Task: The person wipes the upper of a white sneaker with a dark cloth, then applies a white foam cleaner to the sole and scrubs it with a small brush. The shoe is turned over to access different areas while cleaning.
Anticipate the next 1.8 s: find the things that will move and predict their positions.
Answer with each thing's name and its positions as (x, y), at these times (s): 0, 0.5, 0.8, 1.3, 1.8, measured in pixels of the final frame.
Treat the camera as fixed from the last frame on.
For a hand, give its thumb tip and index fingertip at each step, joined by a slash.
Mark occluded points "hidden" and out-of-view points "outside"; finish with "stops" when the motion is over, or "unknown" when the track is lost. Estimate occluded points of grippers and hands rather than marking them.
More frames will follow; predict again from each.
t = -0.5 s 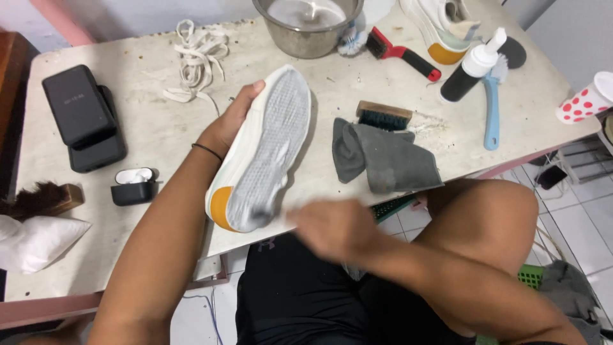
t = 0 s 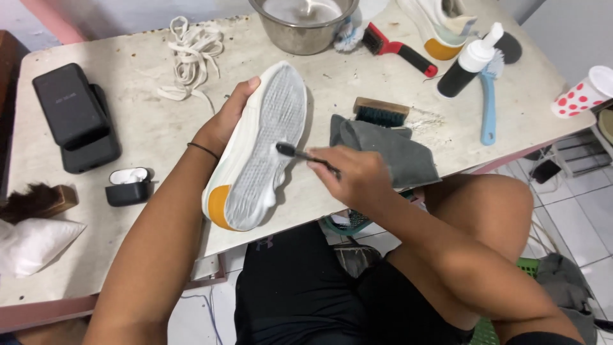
small black toothbrush: (308, 158) (292, 201) (290, 198) (311, 156) (329, 146)
right hand: (310, 165)/(311, 156) (301, 204)/(298, 199) (303, 205)/(293, 199) (316, 166)/(312, 160) (333, 154)/(331, 144)

